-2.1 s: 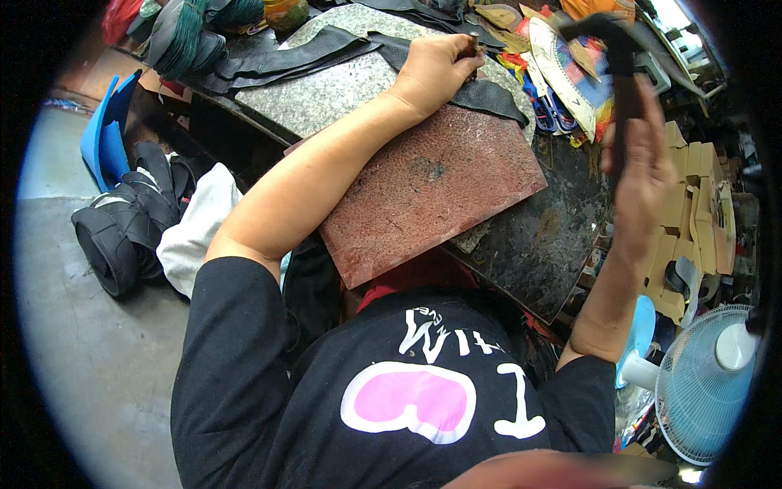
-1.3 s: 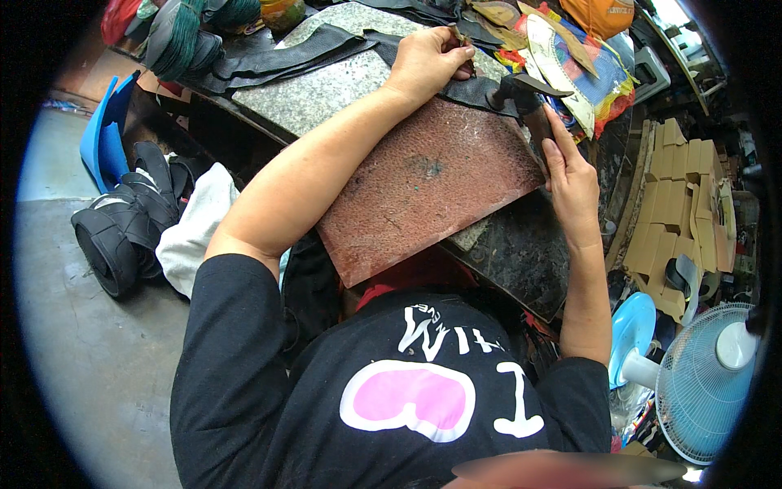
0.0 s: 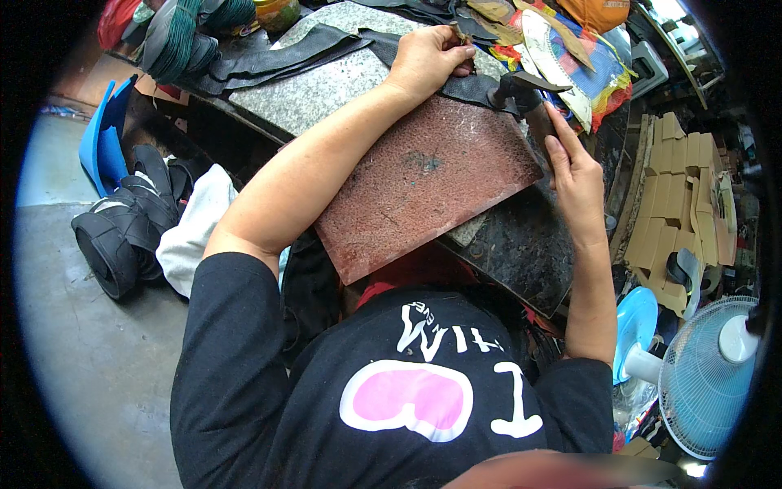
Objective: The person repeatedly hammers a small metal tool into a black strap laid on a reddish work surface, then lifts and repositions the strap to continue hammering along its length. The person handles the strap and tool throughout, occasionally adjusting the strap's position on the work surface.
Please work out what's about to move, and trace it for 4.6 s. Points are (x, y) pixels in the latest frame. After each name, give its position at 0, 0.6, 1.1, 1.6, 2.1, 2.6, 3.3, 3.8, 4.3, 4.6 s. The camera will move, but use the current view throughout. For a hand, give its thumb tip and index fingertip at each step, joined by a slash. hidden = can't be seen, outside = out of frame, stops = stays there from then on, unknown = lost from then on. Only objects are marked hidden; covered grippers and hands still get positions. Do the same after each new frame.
claw hammer: (538, 120) (545, 116) (537, 125) (538, 115) (534, 120) (534, 120) (628, 71) (535, 111) (614, 74) (568, 86)
small metal punch tool: (463, 45) (481, 44) (460, 39) (462, 59) (452, 13) (450, 43) (486, 45) (452, 39) (468, 48) (492, 52)
black leather strap: (456, 87) (475, 87) (451, 82) (447, 80) (446, 79) (446, 79) (470, 88) (449, 80) (461, 85) (481, 90)
left hand: (475, 49)/(473, 48) (484, 52)/(477, 46) (441, 64)/(447, 43) (438, 59)/(456, 51) (460, 31)/(452, 23) (458, 47)/(458, 44) (477, 58)/(482, 50) (460, 40)/(460, 39) (472, 55)/(472, 47) (483, 60)/(485, 51)
right hand: (550, 137)/(551, 108) (553, 135)/(557, 102) (547, 143)/(549, 113) (549, 133)/(551, 101) (542, 141)/(546, 106) (541, 142)/(547, 106) (601, 91)/(608, 51) (539, 129)/(544, 99) (614, 107)/(624, 65) (560, 112)/(567, 77)

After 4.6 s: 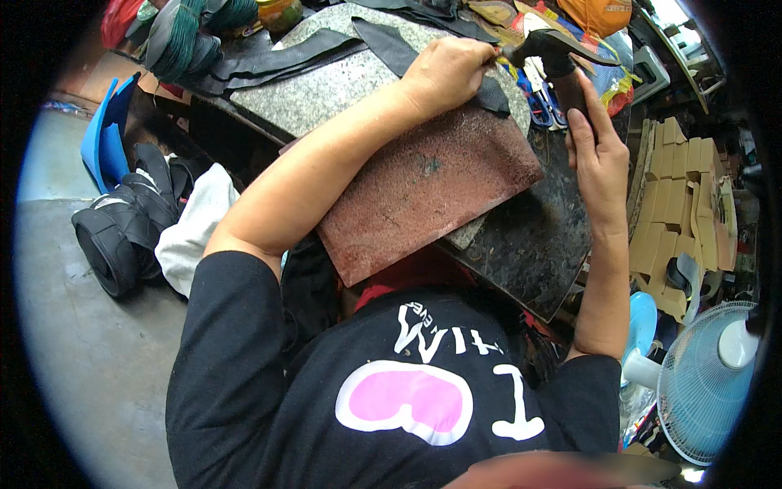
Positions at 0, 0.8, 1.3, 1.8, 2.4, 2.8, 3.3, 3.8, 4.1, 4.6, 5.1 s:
claw hammer: (568, 89) (538, 115) (571, 93) (569, 96) (567, 99) (567, 100) (537, 121) (574, 100) (542, 127) (541, 127) (578, 100)
small metal punch tool: (492, 55) (462, 46) (488, 48) (442, 25) (469, 49) (486, 49) (467, 50) (497, 66) (464, 43) (472, 53) (507, 58)
black leather strap: (481, 93) (453, 85) (479, 91) (434, 79) (457, 94) (473, 98) (456, 92) (484, 102) (458, 93) (458, 93) (407, 64)
left hand: (484, 62)/(486, 54) (469, 53)/(471, 49) (486, 61)/(485, 52) (460, 31)/(462, 31) (475, 62)/(472, 52) (483, 64)/(483, 54) (474, 58)/(473, 56) (495, 72)/(494, 59) (476, 52)/(477, 51) (482, 63)/(478, 59) (501, 73)/(503, 61)
right hand: (560, 114)/(567, 80) (546, 131)/(550, 100) (568, 120)/(575, 87) unknown

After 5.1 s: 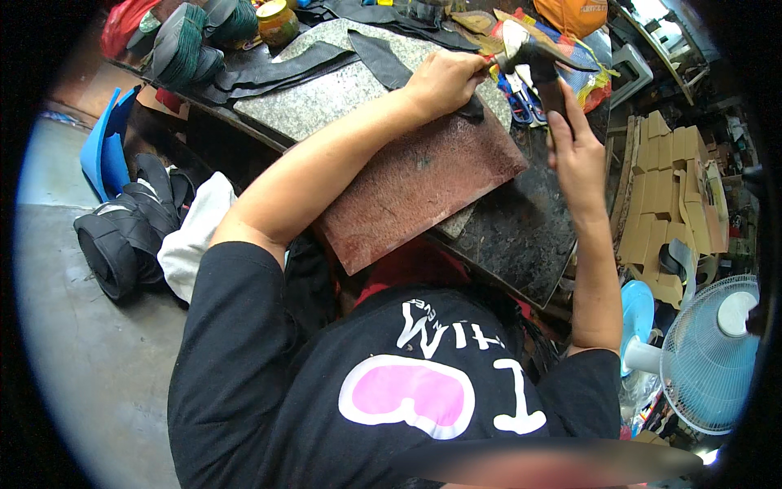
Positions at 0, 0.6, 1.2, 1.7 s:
claw hammer: (551, 93) (535, 120) (558, 168) hidden
small metal punch tool: (486, 62) (469, 61) (429, 41) (400, 30)
black leather strap: (396, 73) (396, 74) (412, 83) (410, 79)
left hand: (482, 77)/(483, 66) (473, 70)/(466, 66) (368, 33)/(357, 16) (378, 43)/(386, 34)
right hand: (559, 107)/(569, 73) (537, 143)/(543, 110) (561, 179)/(566, 157) (476, 118)/(469, 88)

